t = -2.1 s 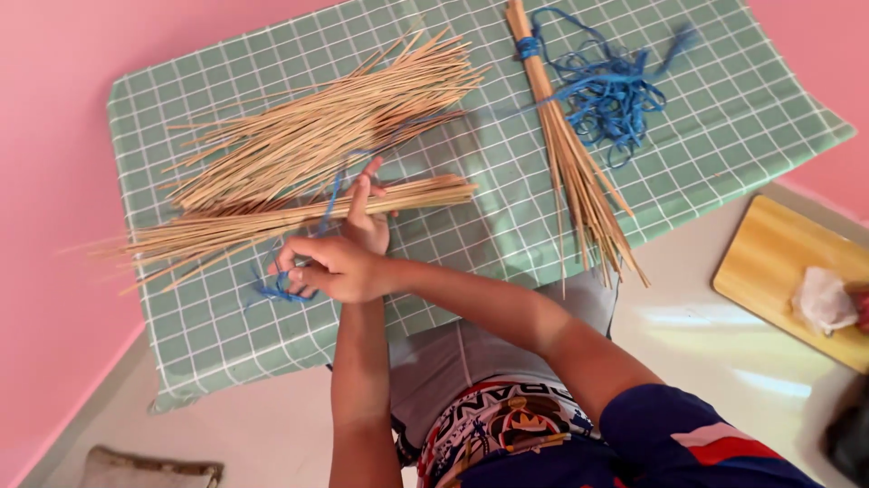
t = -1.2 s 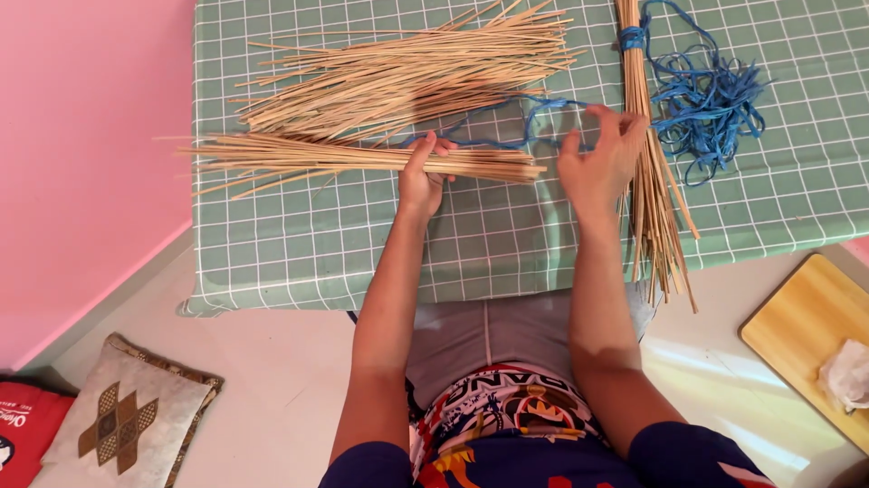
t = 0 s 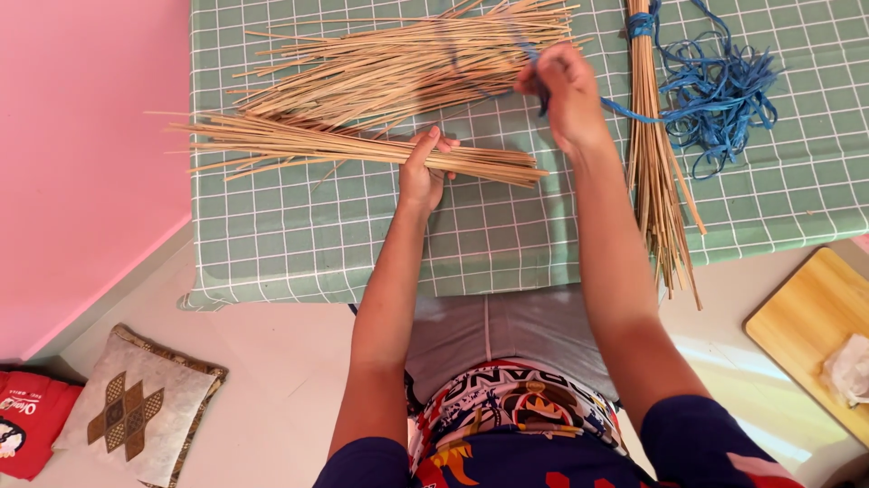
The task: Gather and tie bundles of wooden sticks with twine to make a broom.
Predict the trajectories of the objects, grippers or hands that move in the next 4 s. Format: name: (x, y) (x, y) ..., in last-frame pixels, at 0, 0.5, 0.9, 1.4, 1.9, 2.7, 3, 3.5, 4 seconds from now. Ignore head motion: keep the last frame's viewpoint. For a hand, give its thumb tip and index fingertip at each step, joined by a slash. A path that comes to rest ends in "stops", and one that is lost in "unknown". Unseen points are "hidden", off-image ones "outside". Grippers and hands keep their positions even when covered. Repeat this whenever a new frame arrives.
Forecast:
bundle of wooden sticks: (367, 149) (372, 161) (383, 164) (400, 161) (397, 161) (402, 159) (406, 146) (405, 160) (421, 165)
blue twine strand: (534, 75) (562, 100) (514, 101) (489, 140) (492, 136) (489, 148) (479, 148) (517, 154) (496, 148)
left hand: (436, 130)/(444, 150) (425, 125)/(439, 140) (435, 122)/(448, 134) (461, 126)/(458, 133) (488, 138)/(468, 138) (485, 129)/(465, 137) (465, 122)/(446, 131) (508, 161)/(485, 162) (480, 133)/(462, 144)
right hand: (537, 66)/(537, 71) (585, 92)/(586, 97) (533, 132)/(530, 131) (506, 154)/(508, 162) (507, 155)/(507, 165) (502, 154)/(500, 163) (523, 156)/(520, 155) (536, 105)/(545, 98) (506, 174)/(511, 171)

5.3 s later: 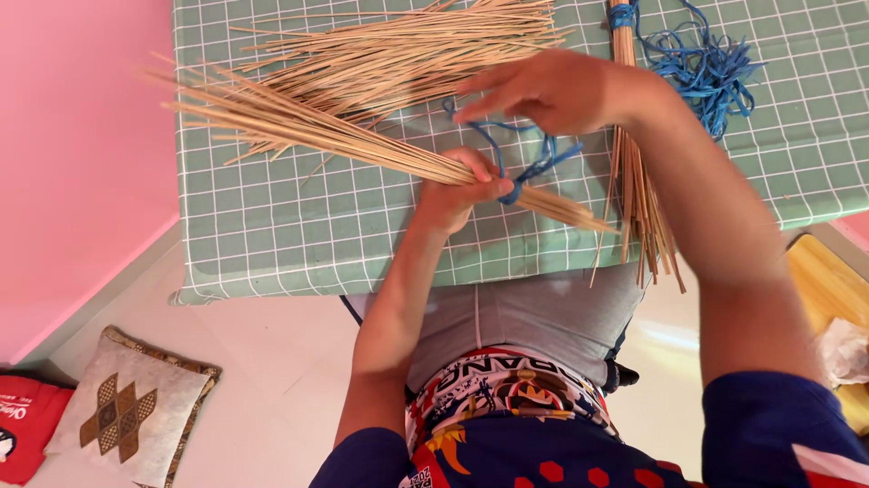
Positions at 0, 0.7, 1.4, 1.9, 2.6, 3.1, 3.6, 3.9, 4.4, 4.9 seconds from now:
bundle of wooden sticks: (391, 153) (375, 154) (352, 159) (368, 156) (353, 136) (410, 157) (353, 153) (405, 148) (387, 151) (330, 153)
blue twine strand: (520, 179) (454, 135) (463, 145) (469, 152) (470, 105) (482, 160) (485, 140) (464, 147) (473, 160) (474, 139)
left hand: (506, 187)/(483, 183) (441, 135)/(420, 141) (458, 130)/(435, 140) (460, 145)/(439, 147) (461, 103)/(440, 106) (462, 158)/(442, 149) (476, 138)/(453, 138) (448, 136)/(428, 138) (457, 158)/(436, 148) (463, 139)/(443, 138)
right hand: (535, 98)/(460, 113) (491, 135)/(479, 126) (488, 158)/(488, 168) (506, 118)/(507, 129) (481, 155)/(480, 163) (534, 115)/(526, 110) (524, 117)/(525, 118) (515, 117)/(499, 120) (546, 94)/(523, 108) (513, 122)/(505, 131)

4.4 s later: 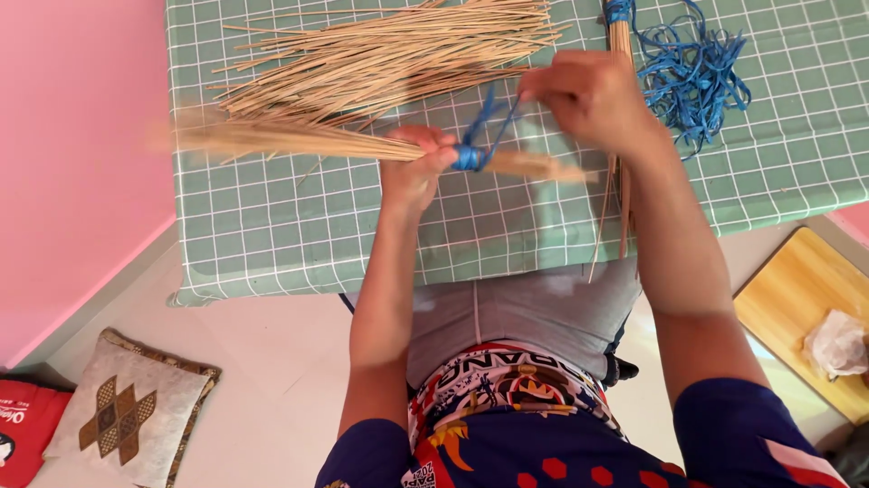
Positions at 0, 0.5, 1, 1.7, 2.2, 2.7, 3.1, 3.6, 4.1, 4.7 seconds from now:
bundle of wooden sticks: (383, 148) (326, 151) (332, 135) (340, 138) (385, 142) (372, 133) (383, 135) (373, 145) (385, 131) (397, 166)
blue twine strand: (470, 156) (471, 134) (466, 119) (467, 110) (480, 141) (481, 117) (489, 127) (494, 142) (501, 137) (509, 165)
left hand: (454, 154)/(432, 144) (459, 135)/(439, 134) (453, 116)/(435, 118) (453, 103)/(435, 110) (457, 141)/(438, 135) (459, 108)/(434, 102) (463, 127)/(427, 99) (476, 154)/(443, 131) (478, 140)/(468, 132) (485, 169)/(496, 141)
right hand: (543, 87)/(519, 103) (509, 116)/(502, 125) (497, 150)/(487, 151) (485, 161)/(474, 162) (502, 129)/(490, 128) (496, 145)/(497, 148) (507, 140)/(510, 142) (518, 140)/(511, 136) (524, 132)/(528, 133) (511, 155)/(522, 160)

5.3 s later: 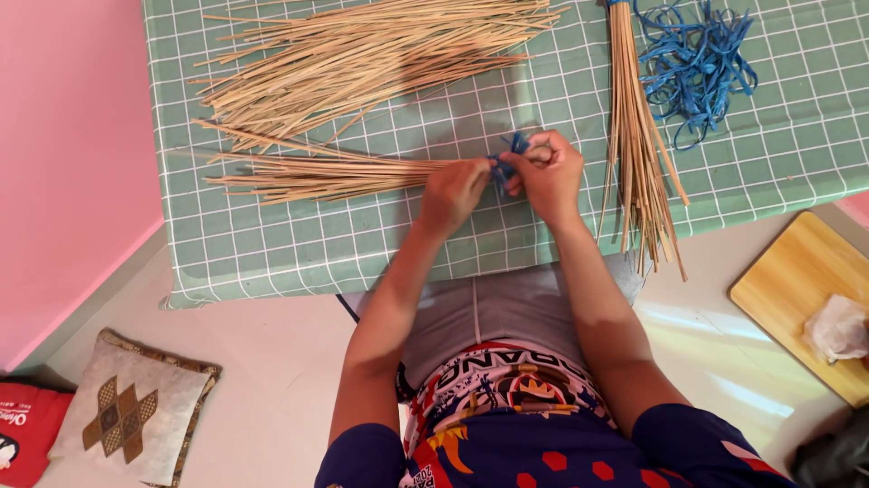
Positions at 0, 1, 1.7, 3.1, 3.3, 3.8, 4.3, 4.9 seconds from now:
blue twine strand: (504, 165) (487, 165) (488, 163) (489, 170) (490, 176) stops
left hand: (488, 166)/(498, 166) (489, 172)/(487, 154) (474, 155)/(458, 144) (476, 157)/(450, 155) (476, 157)/(450, 154) (478, 156)/(451, 154) (491, 172)/(472, 177) (497, 196)/(492, 205)
right hand: (505, 153)/(528, 148) (494, 165)/(491, 163) (498, 162)/(491, 146) (501, 167)/(490, 159) (501, 172)/(489, 169) (500, 174)/(490, 166) (494, 176)/(489, 165) (505, 181)/(490, 166)

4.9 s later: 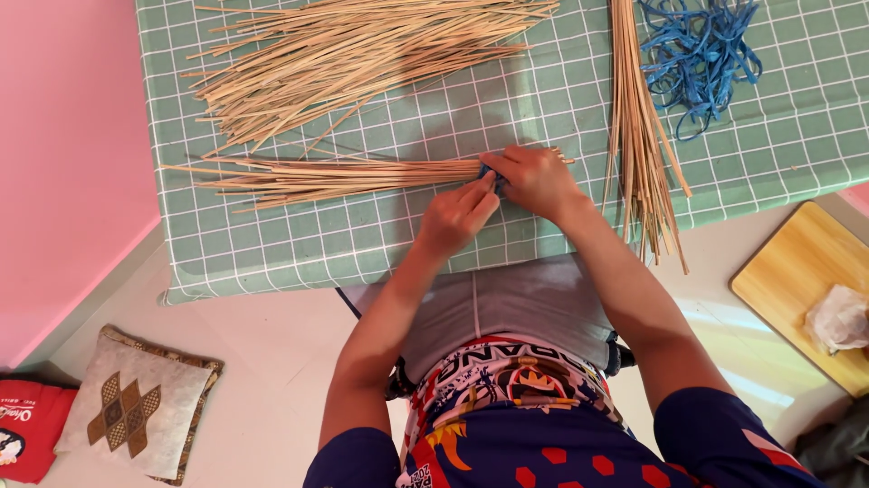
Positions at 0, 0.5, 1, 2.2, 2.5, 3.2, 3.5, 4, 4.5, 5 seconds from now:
bundle of wooden sticks: (373, 175) (373, 176) (372, 175) (372, 169) (372, 170) (375, 171) (376, 171) (377, 171) (392, 87) (588, 10)
blue twine strand: (489, 172) (492, 169) (492, 166) (494, 153) (496, 155) (497, 154) (498, 155) (491, 160) (548, 174) (513, 167)
left hand: (495, 189)/(490, 198) (493, 190)/(491, 197) (493, 188)/(489, 196) (476, 170)/(483, 163) (478, 169)/(482, 168) (477, 174)/(475, 181) (473, 176)/(470, 185) (440, 196)/(439, 214) (454, 227)/(453, 238) (495, 178)/(505, 195)
right hand: (504, 174)/(488, 158) (501, 176)/(492, 161) (503, 171)/(483, 161) (516, 148)/(506, 147) (522, 146)/(515, 147) (532, 145)/(526, 138) (532, 147)/(527, 139) (486, 175)/(480, 138) (521, 185)/(524, 164) (512, 159)/(523, 154)

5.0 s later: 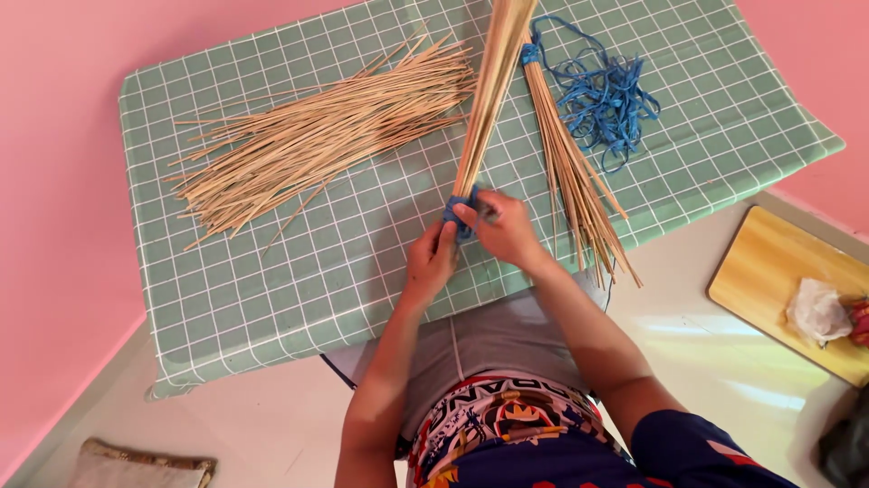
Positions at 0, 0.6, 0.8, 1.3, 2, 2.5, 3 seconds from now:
bundle of wooden sticks: (492, 84) (608, 135) (610, 64) (547, 108) (535, 137) stops
blue twine strand: (460, 213) (474, 203) (473, 45) outside (505, 39) (492, 40) (492, 40)
left hand: (448, 225)/(460, 238) (375, 199)/(390, 183) (354, 193)/(365, 185) (373, 206)/(376, 200) stops
right hand: (458, 207)/(466, 201) (621, 114)/(619, 123) (628, 73)/(642, 56) (523, 82)/(535, 14) (520, 137)/(521, 102) (455, 137)/(450, 120) (387, 126)/(385, 129)

